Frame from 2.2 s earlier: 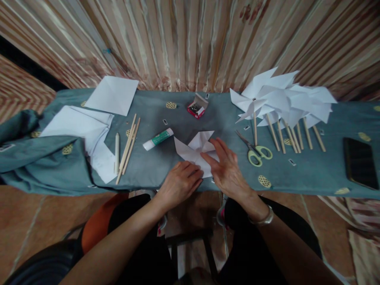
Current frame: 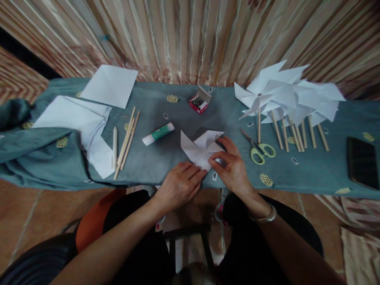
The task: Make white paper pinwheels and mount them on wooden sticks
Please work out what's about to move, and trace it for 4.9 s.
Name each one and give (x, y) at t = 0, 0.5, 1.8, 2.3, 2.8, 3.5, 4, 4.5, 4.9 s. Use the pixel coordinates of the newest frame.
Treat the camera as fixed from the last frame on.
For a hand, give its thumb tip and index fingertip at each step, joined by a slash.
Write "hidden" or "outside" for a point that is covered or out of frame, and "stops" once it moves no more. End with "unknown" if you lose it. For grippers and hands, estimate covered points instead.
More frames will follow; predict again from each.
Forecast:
white paper pinwheel: (202, 151) (202, 151) (203, 150) (203, 150) (202, 151) (201, 152) (199, 149) (190, 152) (188, 148)
left hand: (201, 180)/(207, 172) (202, 180)/(207, 173) (202, 179)/(206, 174) (202, 179)/(206, 175) (191, 165)/(197, 161) (181, 160)/(187, 159) (186, 161)/(182, 150) (183, 146)/(191, 147) (190, 158)/(187, 149)
right hand: (210, 159)/(209, 161) (212, 159)/(211, 163) (212, 160)/(209, 161) (210, 164)/(198, 156) (210, 166)/(198, 156) (197, 177)/(200, 155) (209, 161)/(199, 156) (205, 163)/(190, 156) (183, 183)/(187, 152)

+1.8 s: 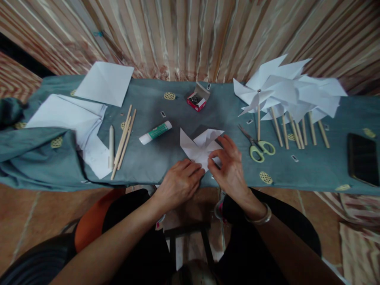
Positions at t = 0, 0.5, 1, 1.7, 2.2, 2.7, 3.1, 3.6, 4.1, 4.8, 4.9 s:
white paper pinwheel: (201, 149) (201, 148) (200, 149) (199, 151) (197, 148) (188, 151) (185, 147) (186, 155) (186, 150) (202, 154) (202, 154)
left hand: (200, 178)/(205, 173) (200, 178)/(204, 174) (190, 164)/(195, 159) (179, 159)/(185, 158) (184, 160)/(180, 149) (180, 145)/(188, 145) (187, 157)/(185, 148) (190, 161)/(185, 151) (189, 153)/(185, 146) (205, 159)/(200, 151) (206, 160)/(200, 151)
right hand: (211, 159)/(207, 159) (209, 163)/(197, 155) (209, 164)/(196, 155) (196, 176)/(198, 154) (208, 159)/(198, 155) (204, 162)/(188, 155) (181, 182)/(184, 151) (188, 182)/(185, 157) (203, 168)/(207, 141) (204, 156)/(205, 143) (204, 156)/(205, 144)

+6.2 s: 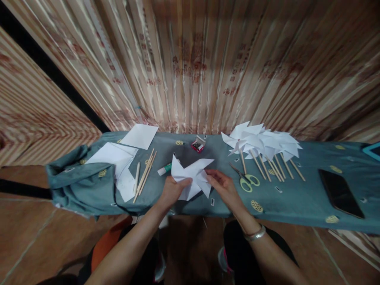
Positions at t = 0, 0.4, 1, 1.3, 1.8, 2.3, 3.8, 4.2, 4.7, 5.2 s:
white paper pinwheel: (193, 177) (181, 170) (162, 158) (163, 158) (165, 160) (165, 160) (166, 160) (165, 160) (163, 158) (167, 159)
right hand: (206, 177)/(204, 174) (208, 170)/(206, 169) (196, 144)/(195, 145) (195, 145)/(194, 143) (195, 143)/(195, 143) (195, 143)/(194, 143) (196, 144)/(194, 144) (196, 143)/(194, 144) (198, 142)/(196, 145) (196, 178)/(195, 181)

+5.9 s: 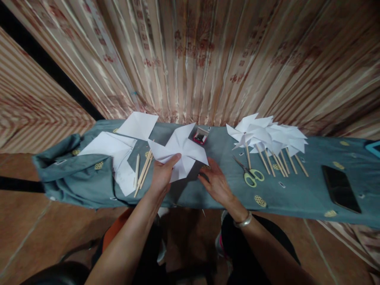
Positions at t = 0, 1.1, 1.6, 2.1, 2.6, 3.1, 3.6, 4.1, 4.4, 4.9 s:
white paper pinwheel: (180, 153) (189, 154) (184, 153) (199, 163) (202, 169) (202, 170) stops
left hand: (182, 154)/(178, 149) (190, 156)/(186, 151) (185, 154)/(180, 151) (201, 165)/(197, 161) (205, 172)/(203, 167) (207, 173)/(203, 167) (207, 174)/(203, 168) (210, 179)/(205, 169) stops
right hand: (200, 175)/(198, 173) (201, 175)/(196, 177) (220, 168)/(218, 170) (209, 176)/(207, 176) stops

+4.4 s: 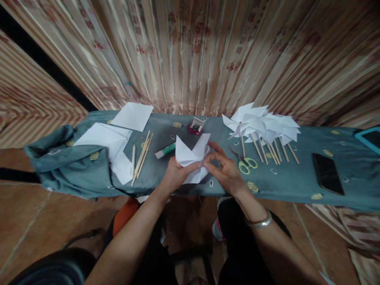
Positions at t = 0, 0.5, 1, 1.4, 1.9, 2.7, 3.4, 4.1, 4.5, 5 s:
right hand: (203, 163)/(204, 164) (202, 163)/(204, 163) (201, 164)/(206, 150) (203, 167)/(204, 166) (205, 168)/(203, 166) (204, 167)/(203, 167) (204, 166)/(202, 165) (203, 166)/(203, 165) (203, 167)/(201, 165) (201, 165)/(199, 165)

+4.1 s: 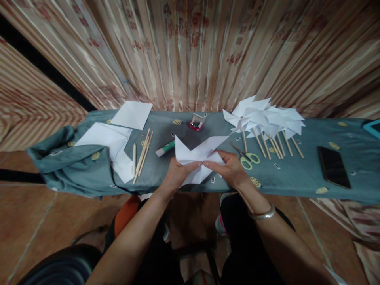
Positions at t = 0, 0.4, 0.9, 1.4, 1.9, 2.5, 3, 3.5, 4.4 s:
white paper pinwheel: (201, 160) (201, 161) (198, 162) (195, 159) (191, 162) (186, 162) (192, 156) stops
wooden stick: (146, 154) (146, 154) (146, 154) (146, 154) (146, 154) (146, 154) (146, 154) (143, 142) (155, 140)
left hand: (203, 164)/(199, 158) (204, 164)/(199, 159) (203, 164)/(199, 158) (199, 162)/(196, 157) (195, 166)/(192, 161) (186, 169)/(184, 163) (156, 156)/(159, 152) (147, 157)/(153, 150) (149, 149)/(147, 145)
right hand: (203, 163)/(204, 162) (204, 164)/(202, 162) (202, 162)/(200, 162) (200, 160)/(196, 159) (196, 162)/(193, 162) (190, 162)/(186, 159) (197, 157)/(195, 155) (198, 158)/(197, 157) (199, 158)/(196, 154)

